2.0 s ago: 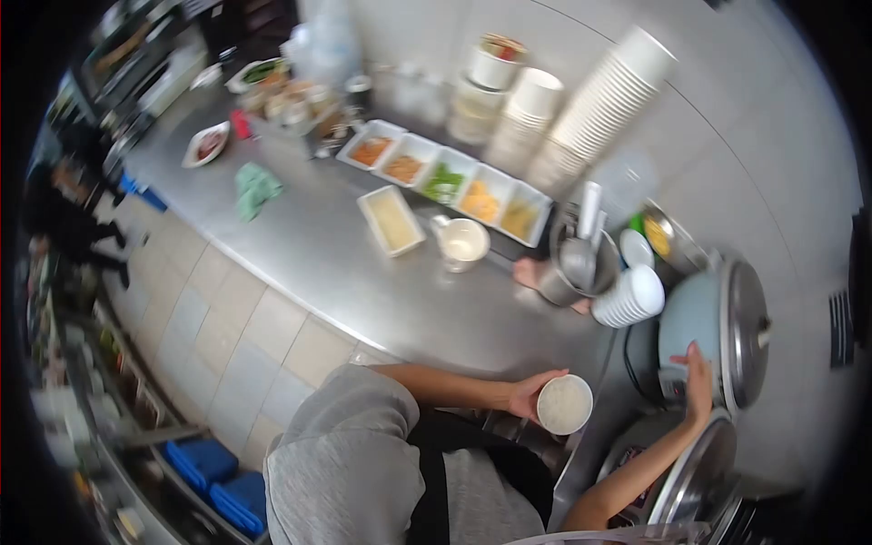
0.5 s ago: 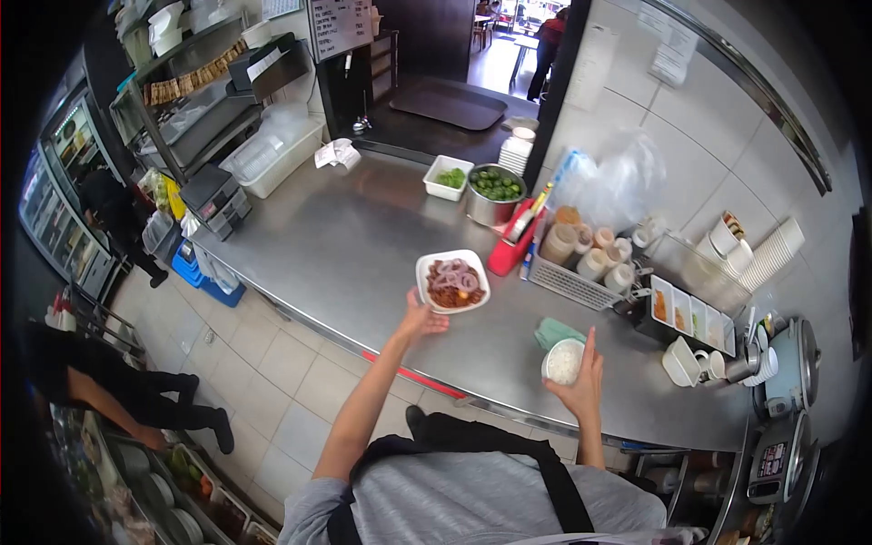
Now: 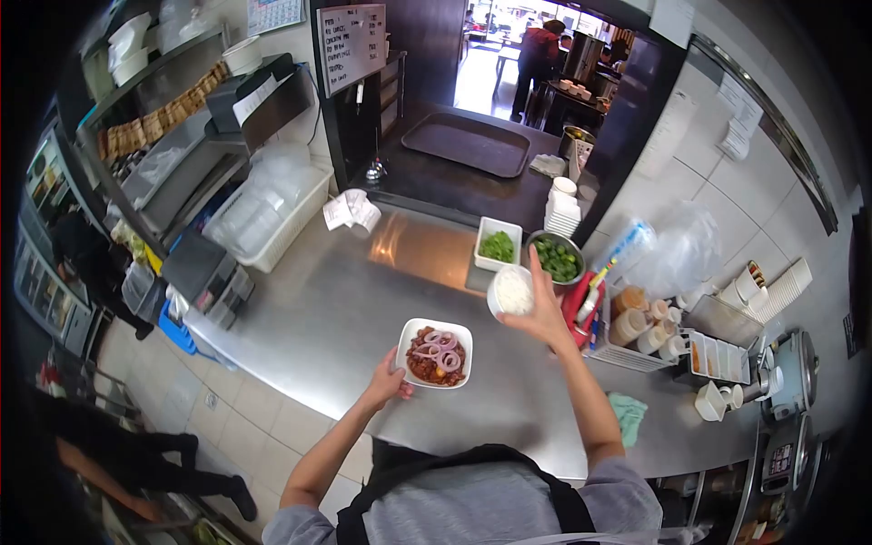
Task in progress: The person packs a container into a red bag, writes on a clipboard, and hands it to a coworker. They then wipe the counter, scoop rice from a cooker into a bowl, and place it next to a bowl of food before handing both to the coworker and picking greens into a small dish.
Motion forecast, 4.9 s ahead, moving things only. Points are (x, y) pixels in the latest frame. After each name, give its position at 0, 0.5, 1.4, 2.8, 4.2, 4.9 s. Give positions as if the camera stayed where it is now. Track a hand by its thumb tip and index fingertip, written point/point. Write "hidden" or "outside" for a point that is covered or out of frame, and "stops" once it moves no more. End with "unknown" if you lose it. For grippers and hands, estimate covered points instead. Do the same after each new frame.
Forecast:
round white bowl of rice: (511, 293) (451, 193) stops
square white bowl of meat and onions: (435, 354) (392, 195) (412, 177) stops
white tub of leafy greens: (497, 245) (497, 245) (497, 259) (539, 318) stops
green cleaning cloth: (627, 416) (627, 416) (627, 416) (626, 416) (609, 408) (609, 408)
left hand: (400, 372)/(396, 346) (368, 209)/(368, 193) (442, 240)/(440, 234) (325, 170)/(331, 162) (371, 166)/(370, 165) (378, 174)/(378, 164)
right hand: (504, 315)/(538, 249) (435, 199)/(465, 166) (506, 274)/(524, 280) (610, 416)/(620, 410) unknown

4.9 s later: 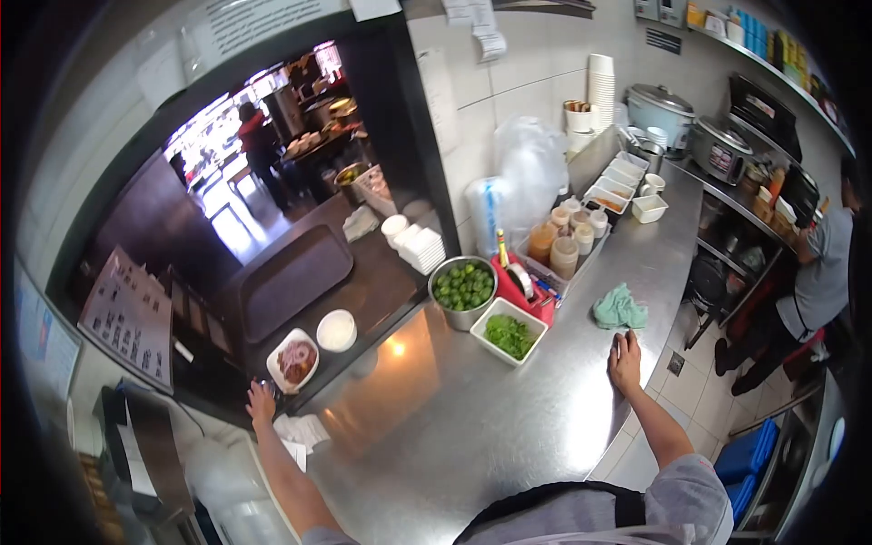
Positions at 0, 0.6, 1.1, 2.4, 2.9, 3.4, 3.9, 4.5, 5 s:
short paper order ticket: (459, 11) (459, 11) (461, 11) (260, 427) (266, 414) (275, 430) (285, 442) (291, 450) (291, 450)
left hand: (269, 389)/(258, 381) (266, 344)/(259, 325) (479, 379)/(464, 352) (258, 435)/(253, 430) (257, 426)/(251, 418) (265, 426)/(258, 426) (289, 446)/(280, 442) (483, 416)/(447, 423) (507, 406)/(473, 416)
right hand: (615, 351)/(620, 335) (517, 156)/(523, 117) (431, 40)/(445, 18) (584, 417)/(573, 411) (582, 413)/(570, 407) (583, 414)/(570, 407) (581, 414)/(570, 408) (579, 128)/(565, 105) (488, 18)/(489, 7)

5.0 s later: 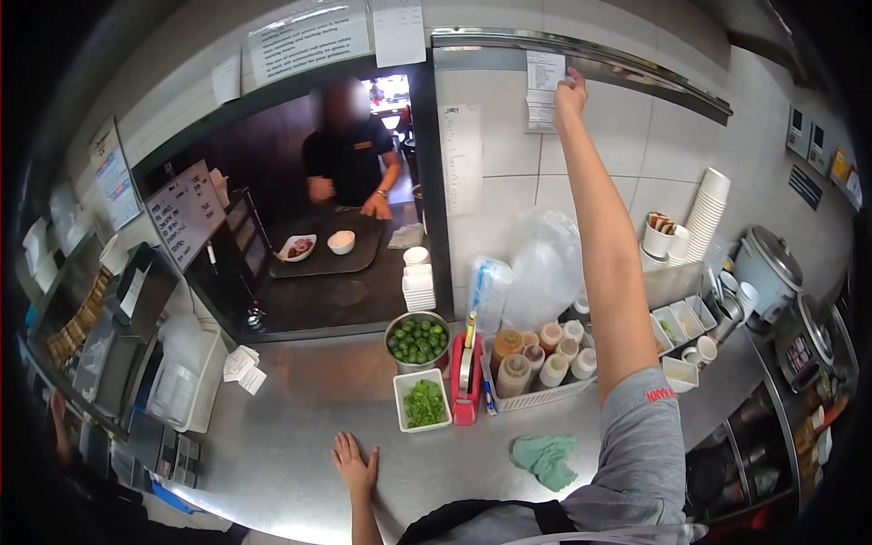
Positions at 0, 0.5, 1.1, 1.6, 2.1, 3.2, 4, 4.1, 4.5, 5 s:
long curled paper order ticket: (544, 91) (473, 94) hidden hidden hidden hidden hidden hidden hidden hidden
right hand: (554, 83)/(562, 70) (489, 85)/(488, 71) (488, 223)/(473, 207) (534, 480)/(533, 461) (538, 466)/(540, 452) (490, 436)/(487, 427) (488, 445)/(486, 436) (486, 445)/(484, 436) (478, 444)/(476, 436) (479, 445)/(477, 435)

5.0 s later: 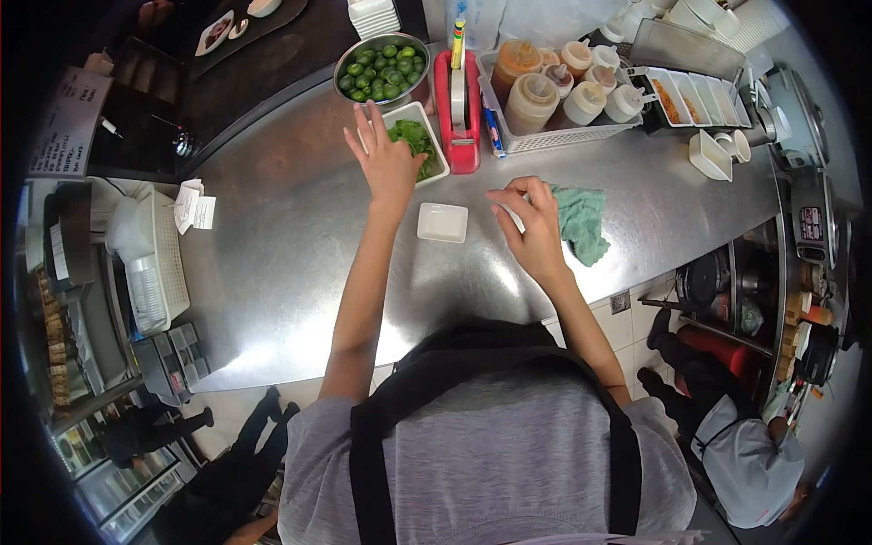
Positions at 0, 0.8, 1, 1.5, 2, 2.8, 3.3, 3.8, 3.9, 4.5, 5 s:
left hand: (420, 156)/(405, 156) (396, 148)/(389, 155) (395, 144)/(392, 148) (390, 151)/(390, 149) (381, 162)/(379, 160) (394, 145)/(394, 143) (402, 136)/(398, 136) (381, 124)/(381, 122) (376, 123)/(377, 120) (377, 127)/(381, 124) (371, 130)/(374, 121)
right hand: (499, 211)/(495, 197) (499, 213)/(496, 200) (490, 211)/(486, 198) (464, 195)/(460, 183) (402, 170)/(408, 159) (486, 176)/(482, 159) (497, 191)/(493, 175) (462, 168)/(459, 155) (446, 158)/(444, 147) (401, 145)/(401, 138) (395, 147)/(398, 148)

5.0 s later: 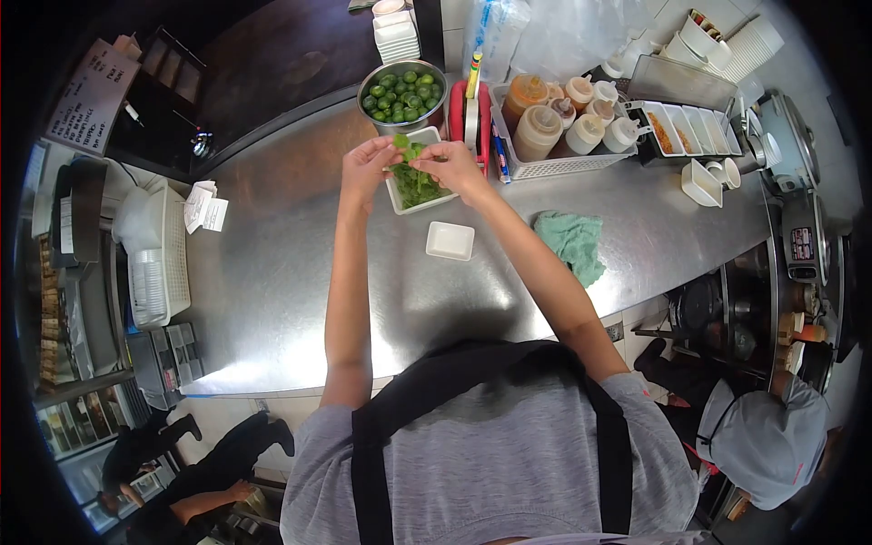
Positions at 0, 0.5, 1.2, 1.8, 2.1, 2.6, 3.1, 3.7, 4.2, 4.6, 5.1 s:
green herb sprig: (402, 143) (412, 139) (408, 153) (448, 187) (435, 230) (444, 245) stops
left hand: (393, 147)/(395, 140) (416, 164)/(415, 158) (410, 169)/(406, 165) (402, 166)/(400, 152) (401, 169)/(400, 155) (399, 168)/(403, 167) (420, 155)/(421, 155) (409, 131)/(407, 125) (400, 158)/(398, 153) (414, 170)/(413, 171) (410, 153)/(413, 148)
right hand: (413, 165)/(416, 166) (419, 147)/(413, 148) (423, 164)/(417, 160) (456, 163)/(456, 162) (459, 234)/(457, 229) (547, 228)/(542, 210) (563, 231)/(562, 216) stops

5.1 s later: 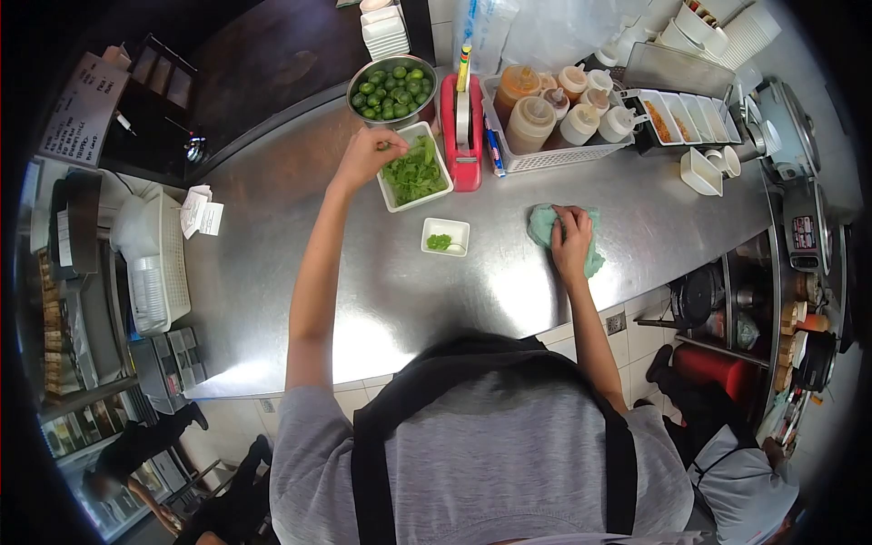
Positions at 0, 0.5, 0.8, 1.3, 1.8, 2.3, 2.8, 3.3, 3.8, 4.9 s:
green herb sprig: (405, 153) (396, 147) (384, 144) (368, 142) (379, 144) (377, 153) (370, 160) (392, 164) (397, 160) (395, 152)
left hand: (401, 150)/(403, 145) (398, 144)/(401, 147) (397, 163)/(399, 161) (386, 155)/(388, 154) (387, 159)/(386, 158) (374, 167)/(369, 165) (375, 178)/(371, 174) (399, 174)/(392, 158) (394, 171)/(394, 168) (394, 161)/(390, 156)
right hand: (559, 223)/(557, 209) (551, 207)/(551, 192) (459, 180)/(453, 172) (438, 175)/(430, 166) (440, 165)/(436, 157) (409, 155)/(405, 155) (403, 148)/(400, 147) (425, 133)/(422, 129) (411, 135)/(401, 125) (401, 159)/(404, 153)

